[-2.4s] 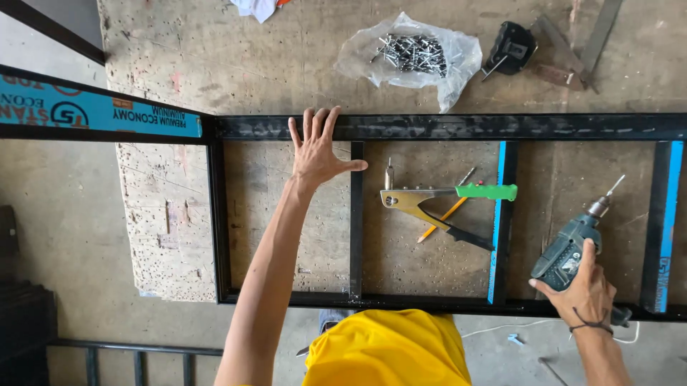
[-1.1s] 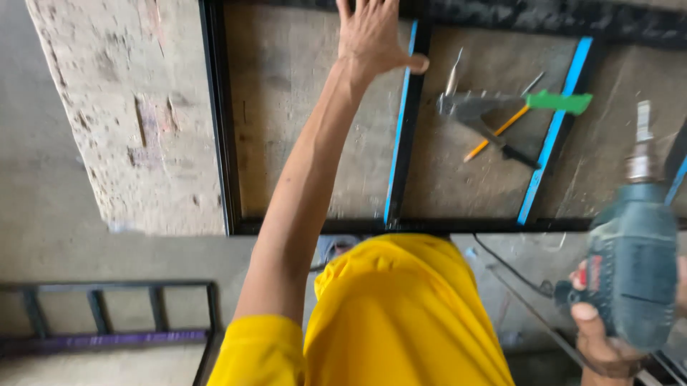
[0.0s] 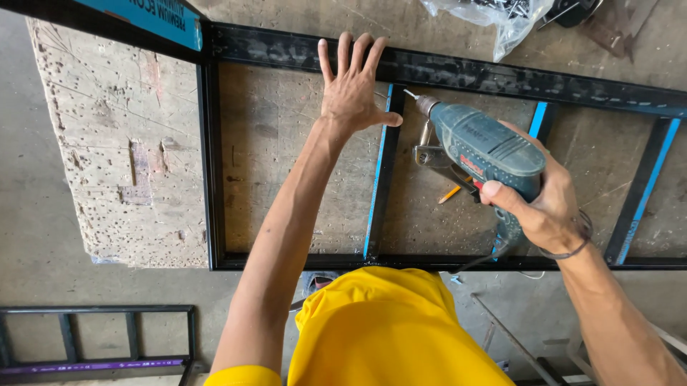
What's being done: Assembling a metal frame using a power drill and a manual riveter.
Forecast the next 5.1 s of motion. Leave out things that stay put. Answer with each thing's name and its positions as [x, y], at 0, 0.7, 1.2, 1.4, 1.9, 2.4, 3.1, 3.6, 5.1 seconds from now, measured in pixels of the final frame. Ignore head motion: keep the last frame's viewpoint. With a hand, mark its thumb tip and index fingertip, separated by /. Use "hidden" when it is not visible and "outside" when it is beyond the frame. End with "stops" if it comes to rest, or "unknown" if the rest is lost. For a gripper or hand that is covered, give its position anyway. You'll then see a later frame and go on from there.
teal corded power drill: [483, 150] [482, 146] [477, 95] [467, 87] [466, 83] [461, 99] [457, 121] [455, 128] [451, 134]
right hand: [487, 186]/[498, 130] [487, 183]/[499, 124] [471, 125]/[478, 76] [464, 113]/[471, 67] [460, 110]/[466, 62] [464, 129]/[461, 66] [460, 150]/[456, 84] [459, 156]/[455, 92] [459, 171]/[449, 101]

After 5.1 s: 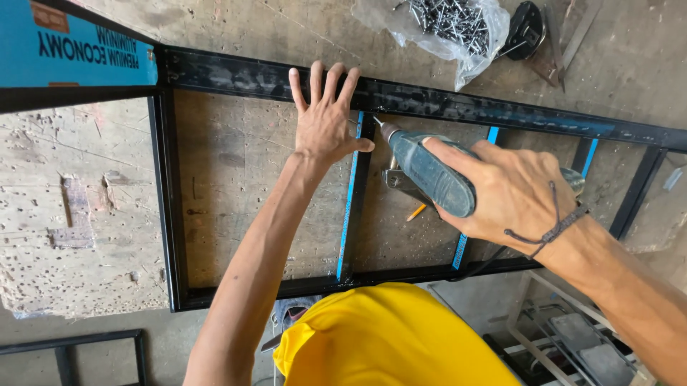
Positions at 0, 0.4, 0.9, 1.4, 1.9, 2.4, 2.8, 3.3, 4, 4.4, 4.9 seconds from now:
teal corded power drill: [432, 172] [435, 173] [431, 171] [431, 169] [433, 170] [436, 174] [431, 170] [602, 239] [528, 218] stops
hand riveter with green grip: [406, 184] [406, 184] [406, 184] [406, 184] [406, 184] [406, 184] [406, 184] [406, 184] [406, 184] [480, 196] [644, 300]
left hand: [374, 150]/[355, 69] [373, 150]/[355, 69] [373, 150]/[355, 69] [371, 148]/[359, 68] [370, 150]/[357, 71] [371, 149]/[357, 69] [370, 148]/[357, 70] [371, 148]/[352, 70] [376, 143]/[358, 62] [414, 29]/[423, 22] [430, 34]/[426, 30]
right hand: [440, 207]/[428, 140] [443, 207]/[430, 139] [440, 210]/[429, 139] [437, 217]/[420, 140] [443, 215]/[420, 144] [455, 208]/[423, 145] [454, 205]/[421, 143] [574, 308]/[614, 229] [503, 224]/[552, 217] [419, 203]/[430, 185] [502, 279]/[521, 265]

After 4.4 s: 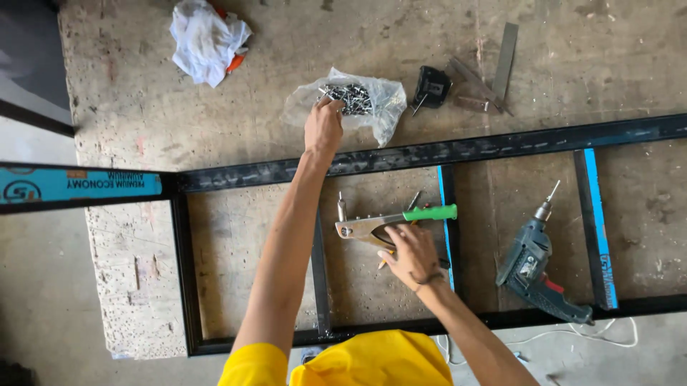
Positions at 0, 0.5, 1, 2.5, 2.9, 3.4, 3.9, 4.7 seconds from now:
hand riveter with green grip: [378, 228] [446, 294] outside [298, 382] [268, 350] [301, 232] [281, 204] [267, 196]
small blind rivet: hidden hidden [326, 165] [319, 256] [295, 237] [318, 185] [314, 179] hidden
left hand: [339, 116]/[344, 109] [350, 115]/[346, 114] [336, 167]/[339, 161] [357, 330]/[314, 250] [342, 303]/[293, 232] [321, 205]/[291, 149] stops
right hand: [384, 250]/[387, 231] [444, 314]/[468, 298] outside [368, 333]/[378, 350] [339, 322]/[346, 324] [355, 235]/[381, 242] [346, 214]/[371, 213] [354, 208]/[359, 193]

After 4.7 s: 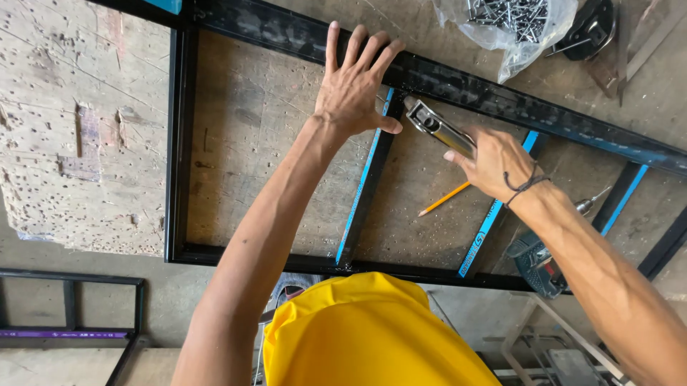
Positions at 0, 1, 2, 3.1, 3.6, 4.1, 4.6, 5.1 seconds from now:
hand riveter with green grip: [448, 134] [430, 138] [432, 134] [432, 137] [438, 133] [441, 139] [485, 308] [466, 230]
right hand: [448, 156]/[459, 139] [449, 152]/[457, 136] [434, 151]/[445, 137] [428, 146]/[441, 145] [436, 163]/[458, 163] [426, 163]/[453, 158] [475, 321]/[486, 328] [451, 250]/[461, 238]

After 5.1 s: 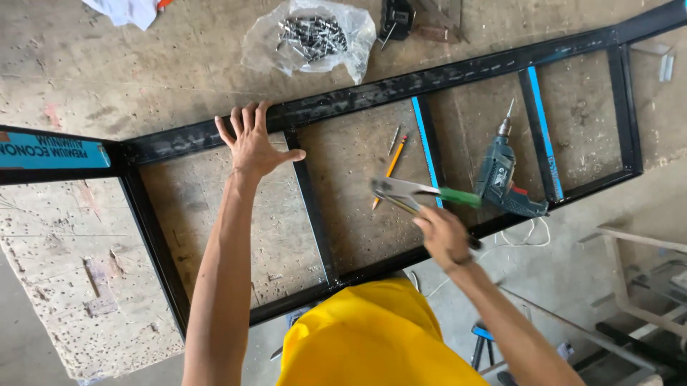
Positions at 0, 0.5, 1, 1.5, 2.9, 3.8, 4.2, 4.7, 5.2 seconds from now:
teal corded power drill: [496, 172] [493, 173] [558, 177] [370, 136] [310, 122] [320, 122] [325, 131] [325, 122] [324, 142]
hand riveter with green grip: [414, 197] [384, 185] stops
left hand: [304, 158]/[267, 102] [303, 156]/[266, 101] [306, 156]/[268, 104] [298, 143]/[268, 102] [306, 167]/[268, 103] stops
right hand: [414, 220]/[418, 206] [476, 195]/[505, 156] [529, 216]/[571, 168] [369, 154]/[365, 115] [294, 141]/[291, 106] [296, 141]/[285, 103] [303, 149]/[288, 109] [304, 143]/[287, 102] [308, 158]/[286, 115]

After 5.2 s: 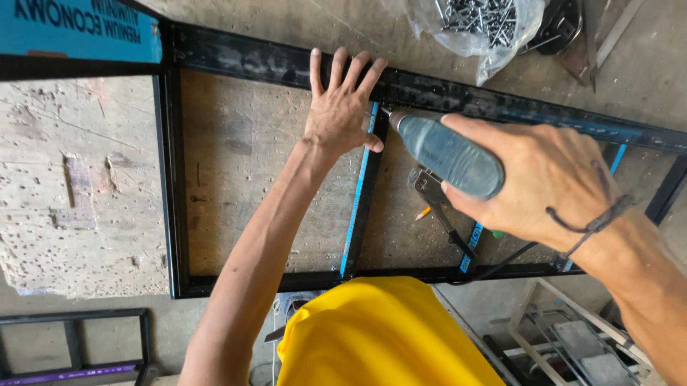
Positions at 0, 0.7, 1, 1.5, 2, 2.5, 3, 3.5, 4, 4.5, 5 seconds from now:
teal corded power drill: [451, 155] [446, 166] [445, 167] [445, 168] [446, 171] [449, 172] [448, 170] [441, 167] [435, 164] [443, 161] [444, 159]
right hand: [452, 186]/[446, 116] [451, 201]/[441, 129] [447, 204]/[441, 129] [452, 206]/[440, 130] [452, 210]/[440, 133] [458, 209]/[442, 135] [458, 207]/[441, 133] [448, 210]/[437, 130] [445, 213]/[431, 128] [453, 220]/[431, 130] [452, 220]/[429, 130]

